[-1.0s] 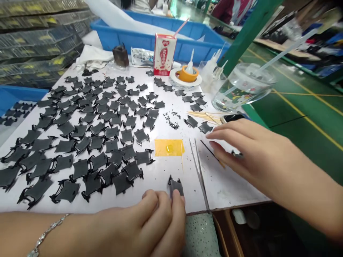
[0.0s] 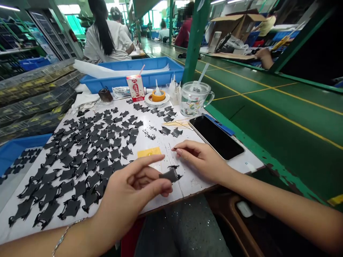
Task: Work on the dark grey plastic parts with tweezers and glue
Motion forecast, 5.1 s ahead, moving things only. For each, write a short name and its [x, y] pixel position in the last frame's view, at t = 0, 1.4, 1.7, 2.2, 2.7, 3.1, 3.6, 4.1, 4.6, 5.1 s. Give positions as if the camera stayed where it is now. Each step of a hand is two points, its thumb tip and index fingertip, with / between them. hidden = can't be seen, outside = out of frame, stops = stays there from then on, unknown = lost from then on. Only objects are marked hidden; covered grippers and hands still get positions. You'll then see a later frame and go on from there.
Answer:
dark grey plastic part: [170, 175] [175, 167] [175, 166] [175, 168] [172, 166] [169, 167] [169, 168] [170, 168] [175, 168] [178, 169]
thin black stick: hidden [173, 161] [173, 162] [182, 153] [176, 150] [175, 166] [182, 163] [185, 163] [186, 164] [186, 166]
left hand: [171, 182]/[165, 168] [181, 170]/[169, 178] [185, 171]/[170, 178] [181, 173]/[168, 178] [174, 169]/[166, 174] [168, 167]/[162, 172] [170, 168]/[163, 171] [175, 171]/[166, 173] [172, 168]/[174, 168] [179, 165]/[177, 171]
right hand: [178, 150]/[173, 152] [176, 165]/[177, 167] [177, 166]/[177, 168] [175, 165]/[174, 165] [177, 153]/[166, 147] [176, 165]/[174, 168] [176, 168]/[176, 171] [178, 172]/[179, 174] [179, 175]/[185, 176] [180, 178]/[182, 179]

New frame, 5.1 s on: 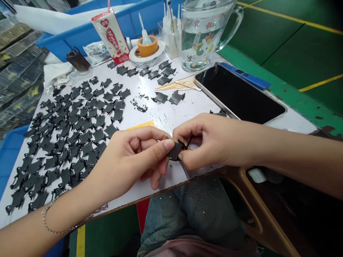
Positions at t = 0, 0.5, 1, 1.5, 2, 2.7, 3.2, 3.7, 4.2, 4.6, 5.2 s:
dark grey plastic part: [176, 149] [163, 145] [151, 161] [149, 159] [144, 157] [148, 158] [148, 159] [148, 157] [148, 155] [149, 155] [145, 158]
metal tweezers: [183, 168] [183, 168] [183, 168] [219, 164] [199, 130] [196, 130] [199, 118] [174, 100] [171, 99] [160, 100] [150, 104]
thin black stick: [189, 141] [187, 129] [185, 118] [185, 118] [185, 118] [185, 118] [185, 118] hidden hidden hidden hidden
tiny black plastic piece: hidden hidden hidden hidden hidden hidden hidden hidden hidden [130, 105] [117, 126]
left hand: [176, 144]/[173, 153] [161, 136]/[161, 144] [152, 154]/[145, 160] [140, 171]/[148, 164] [127, 172]/[150, 166] [135, 173]/[148, 161] [136, 163]/[143, 169] [134, 165]/[154, 164] [133, 165]/[151, 169] [131, 169]/[151, 170] [119, 130]/[116, 128]
right hand: [180, 159]/[182, 162] [176, 154]/[178, 151] [181, 123]/[162, 114] [168, 139]/[162, 144] [171, 147]/[168, 151] [173, 141]/[167, 143] [169, 130]/[166, 121] [151, 104]/[156, 103] [148, 104]/[153, 102] [141, 105]/[146, 105] [136, 113]/[143, 115]

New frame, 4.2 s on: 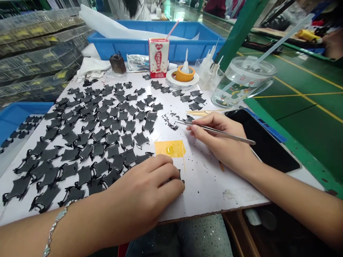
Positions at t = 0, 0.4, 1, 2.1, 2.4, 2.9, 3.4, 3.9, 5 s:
metal tweezers: [216, 132] [204, 129] [212, 137] [232, 149] [231, 149] [228, 152] [231, 148] [232, 146] [240, 148]
tiny black plastic piece: hidden [168, 122] [163, 143] [177, 175] [178, 180] [178, 183] [178, 168] [177, 165] [176, 147]
left hand: [168, 185]/[184, 193] [165, 188]/[183, 194] [162, 146]/[159, 143] [165, 175]/[174, 178] [168, 181]/[174, 187] [168, 182]/[170, 192] [176, 177]/[173, 171] [175, 166]/[180, 167] [176, 167]/[167, 162]
right hand: [188, 127]/[191, 127] [182, 127]/[183, 126] [189, 138]/[195, 141] [216, 154]/[218, 158] [213, 156]/[217, 161] [210, 157]/[214, 161] [212, 152]/[218, 156] [210, 150]/[216, 152] [195, 150]/[203, 152]

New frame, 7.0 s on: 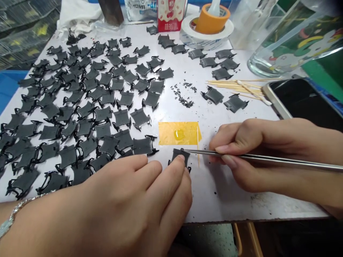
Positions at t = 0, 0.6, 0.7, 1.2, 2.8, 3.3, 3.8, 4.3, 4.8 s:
metal tweezers: [265, 159] [264, 162] [264, 163] [258, 172] [256, 187] [256, 185] [280, 163] [305, 186] [306, 187]
left hand: [181, 209]/[188, 180] [177, 206]/[189, 180] [176, 207]/[190, 179] [182, 213]/[190, 183] [174, 203]/[182, 185] unknown
right hand: [214, 160]/[235, 164] [213, 163]/[233, 168] [213, 159]/[232, 166] [220, 167]/[238, 177] [220, 181]/[241, 190] [221, 182]/[238, 189] [244, 143]/[234, 149] [241, 154]/[262, 162] unknown

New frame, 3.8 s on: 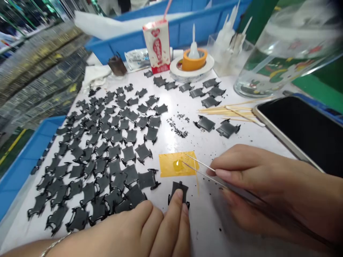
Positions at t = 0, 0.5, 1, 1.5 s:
metal tweezers: [257, 202] [285, 227] [282, 231] [263, 194]
left hand: [177, 232]/[186, 215] [132, 91]/[127, 87] [148, 77]/[145, 72] [155, 74]/[151, 65]
right hand: [228, 178]/[217, 186] [226, 191]/[233, 205] [233, 194]/[246, 216] [237, 178]/[230, 189]

